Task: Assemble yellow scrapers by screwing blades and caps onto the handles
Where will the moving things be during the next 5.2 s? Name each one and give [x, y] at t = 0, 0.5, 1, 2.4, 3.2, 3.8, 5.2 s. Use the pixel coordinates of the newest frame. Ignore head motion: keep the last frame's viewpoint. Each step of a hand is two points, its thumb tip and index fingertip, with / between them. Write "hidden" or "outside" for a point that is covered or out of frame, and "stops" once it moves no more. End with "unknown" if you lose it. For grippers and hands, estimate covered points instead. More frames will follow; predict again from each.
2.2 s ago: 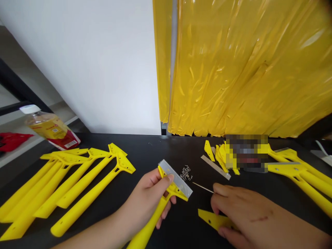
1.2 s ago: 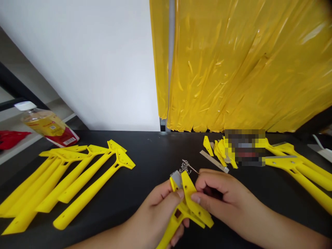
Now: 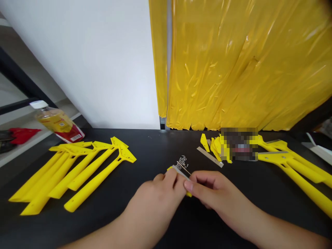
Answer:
yellow scraper handle with blade: [172, 173] [169, 193] [170, 192] [156, 181] [163, 189] [161, 187] [168, 188]
yellow scraper cap: [187, 192] [177, 175] [176, 175] [164, 160] [173, 168] [171, 167] [178, 173]
small screwdriver: [190, 174] [193, 162] [191, 163] [187, 194] [206, 174] [207, 179] [199, 173]
left hand: [166, 193]/[181, 190] [183, 173]/[182, 193] [180, 173]/[179, 197] [167, 156]/[168, 178] [174, 165]/[176, 190] [172, 163]/[176, 186] [179, 168]/[188, 178]
right hand: [182, 184]/[200, 199] [189, 177]/[198, 189] [188, 176]/[196, 189] [186, 186]/[181, 189] [192, 163]/[198, 177] [192, 162]/[202, 183] [186, 171]/[183, 180]

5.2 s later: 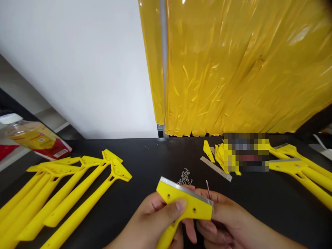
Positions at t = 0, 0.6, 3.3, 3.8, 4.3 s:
yellow scraper handle with blade: [173, 227] [168, 221] hidden [155, 188] [154, 190]
yellow scraper cap: [184, 202] [179, 195] hidden [159, 169] [159, 171]
small screwdriver: [210, 201] [218, 197] [212, 163] stops
left hand: [186, 197]/[196, 205] [180, 189]/[187, 225] unknown
right hand: [194, 199]/[191, 209] [205, 187]/[206, 217] [222, 159]/[211, 161] [224, 155]/[214, 160] [214, 153]/[212, 160]

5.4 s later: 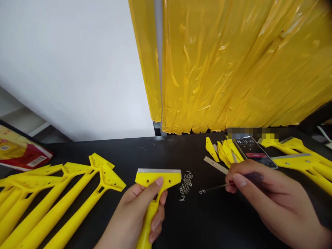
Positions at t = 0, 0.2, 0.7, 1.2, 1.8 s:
right hand: [230, 176]/[230, 185] [230, 175]/[230, 183] [227, 177]/[226, 180] stops

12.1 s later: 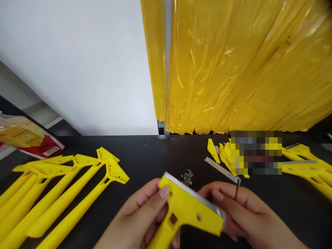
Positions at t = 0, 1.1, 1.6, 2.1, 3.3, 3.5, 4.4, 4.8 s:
yellow scraper handle with blade: hidden [164, 209] [185, 230] outside [153, 188] [155, 189] [156, 191] [158, 192]
yellow scraper cap: hidden [175, 179] [192, 201] [218, 236] [164, 164] [165, 165] [166, 167] [169, 169]
small screwdriver: [235, 200] [209, 199] [229, 204] [230, 207] [215, 177] [213, 184] [211, 187] [219, 189]
small silver screw: hidden [187, 183] [205, 211] outside [173, 167] [174, 169] [175, 170] [178, 173]
right hand: [209, 191]/[196, 198] [208, 195]/[207, 199] [210, 211]/[208, 220] [215, 209]/[199, 211] [218, 173]/[214, 178] [210, 174]/[215, 187] [207, 178]/[212, 189] [220, 179]/[218, 185]

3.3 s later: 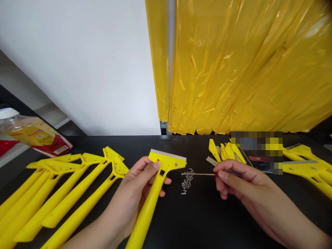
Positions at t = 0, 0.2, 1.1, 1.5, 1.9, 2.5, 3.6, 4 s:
yellow scraper handle with blade: [158, 184] [159, 185] [160, 186] [162, 187] [175, 216] [177, 226] [177, 228] [178, 230]
yellow scraper cap: [167, 162] [168, 163] [170, 165] [172, 166] [195, 198] [199, 207] [199, 209] [199, 212]
small screwdriver: [216, 174] [214, 181] [212, 184] [220, 185] [224, 185] [222, 186] stops
small silver screw: [176, 165] [177, 167] [178, 168] [180, 171] [202, 207] [208, 220] [208, 221] [208, 225]
left hand: [161, 163]/[160, 167] [162, 164]/[162, 167] [164, 164]/[165, 167] [165, 166]/[166, 171] [182, 187]/[186, 197] [186, 190]/[190, 199] [184, 190]/[190, 201] [187, 195]/[190, 204]
right hand: [219, 170]/[215, 175] [211, 171]/[216, 184] [209, 176]/[213, 186] [220, 176]/[219, 182] [228, 177]/[226, 180] [227, 180]/[224, 183] [225, 179]/[222, 182] [224, 178]/[220, 180]

